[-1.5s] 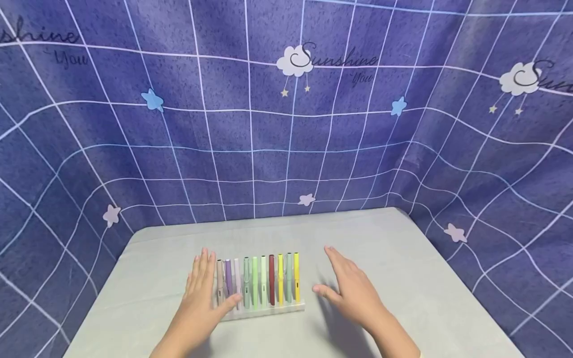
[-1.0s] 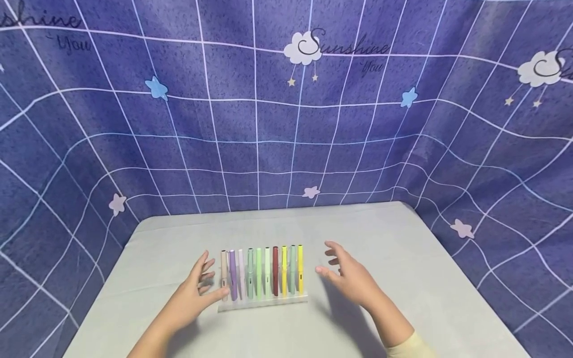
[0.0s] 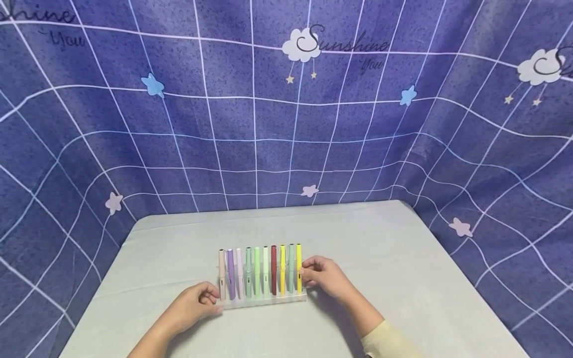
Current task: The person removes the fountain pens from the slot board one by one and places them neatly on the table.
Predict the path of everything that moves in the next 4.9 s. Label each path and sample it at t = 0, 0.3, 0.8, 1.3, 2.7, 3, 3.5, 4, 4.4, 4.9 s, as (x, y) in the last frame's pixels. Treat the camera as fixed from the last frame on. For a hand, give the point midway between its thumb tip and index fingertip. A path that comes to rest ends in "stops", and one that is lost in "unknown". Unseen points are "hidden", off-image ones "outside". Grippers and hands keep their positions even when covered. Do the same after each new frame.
yellow fountain pen: (299, 268) (298, 268) (300, 267) (315, 256) (308, 281) (307, 280) (307, 288) stops
right hand: (295, 269) (291, 274) (292, 272) (307, 260) (304, 284) (303, 283) (293, 271) (283, 275) (284, 277) (288, 274)

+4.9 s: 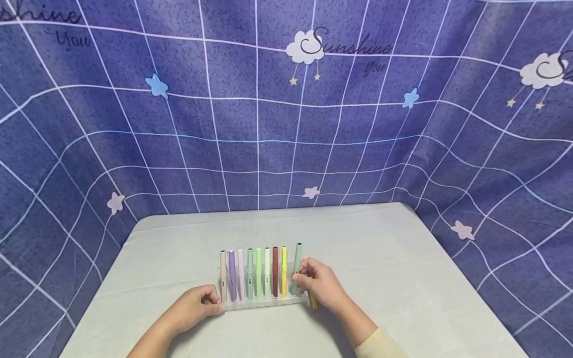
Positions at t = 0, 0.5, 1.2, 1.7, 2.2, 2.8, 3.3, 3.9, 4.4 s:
gray-green fountain pen: (297, 267) (316, 258) (320, 281) (320, 283) (319, 283) (318, 278) (317, 271) stops
right hand: (290, 276) (307, 265) (313, 285) (313, 288) (312, 287) (297, 273) (278, 277) (277, 280) (280, 274)

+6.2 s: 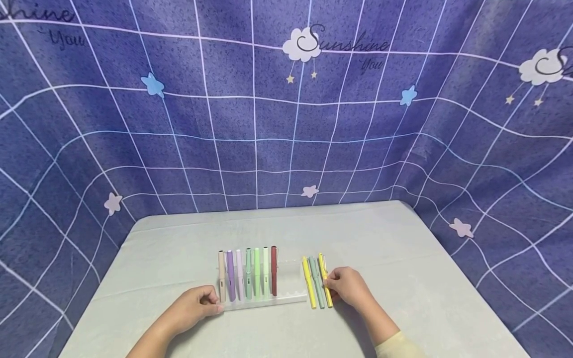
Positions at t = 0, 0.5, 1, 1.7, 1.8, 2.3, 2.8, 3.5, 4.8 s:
dark red fountain pen: (274, 271) (274, 271) (274, 271) (274, 271) (274, 271) (274, 271) (280, 265) (304, 269) (334, 280)
right hand: (318, 285) (319, 286) (316, 271) (275, 277) (271, 279) (267, 283) (272, 275) (295, 276) (327, 286)

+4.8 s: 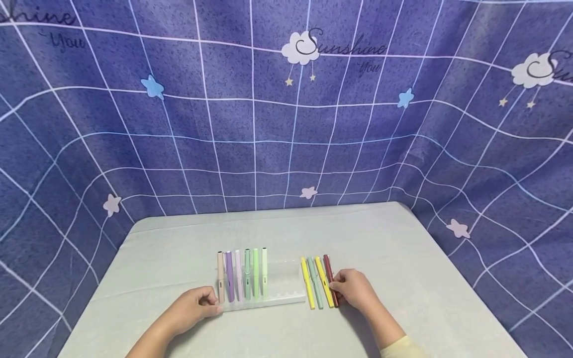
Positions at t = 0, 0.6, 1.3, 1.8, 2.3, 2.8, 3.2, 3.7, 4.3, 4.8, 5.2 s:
pale mint-white fountain pen: (264, 271) (264, 271) (264, 271) (264, 271) (264, 271) (264, 271) (266, 270) (276, 272) (292, 270) (300, 270) (311, 268)
right hand: (325, 286) (325, 285) (302, 270) (273, 274) (259, 281) (257, 283) (259, 279) (268, 279) (284, 276) (292, 276) (304, 273)

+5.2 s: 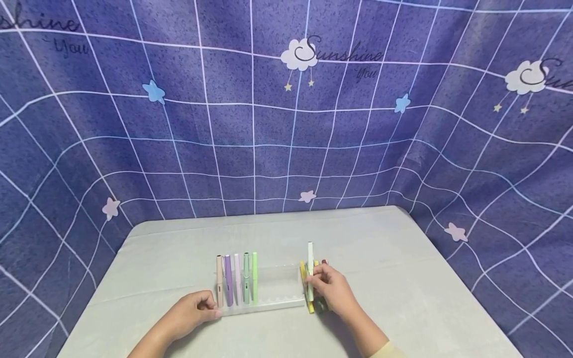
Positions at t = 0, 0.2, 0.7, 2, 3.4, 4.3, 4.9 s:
pale mint-white fountain pen: (310, 271) (317, 268) (329, 267) (336, 283) (332, 280) stops
right hand: (302, 277) (309, 275) (322, 273) (330, 286) (255, 282) (249, 286) (256, 283)

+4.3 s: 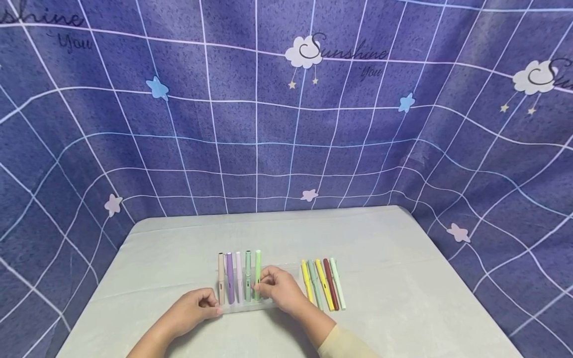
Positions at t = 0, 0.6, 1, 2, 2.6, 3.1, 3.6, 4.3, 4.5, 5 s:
lime green fountain pen: (258, 273) (265, 274) (275, 272) (302, 270) (320, 269) (332, 269) (346, 267) (347, 280) stops
right hand: (251, 285) (258, 282) (267, 280) (293, 277) (311, 276) (324, 275) (338, 272) (339, 284) stops

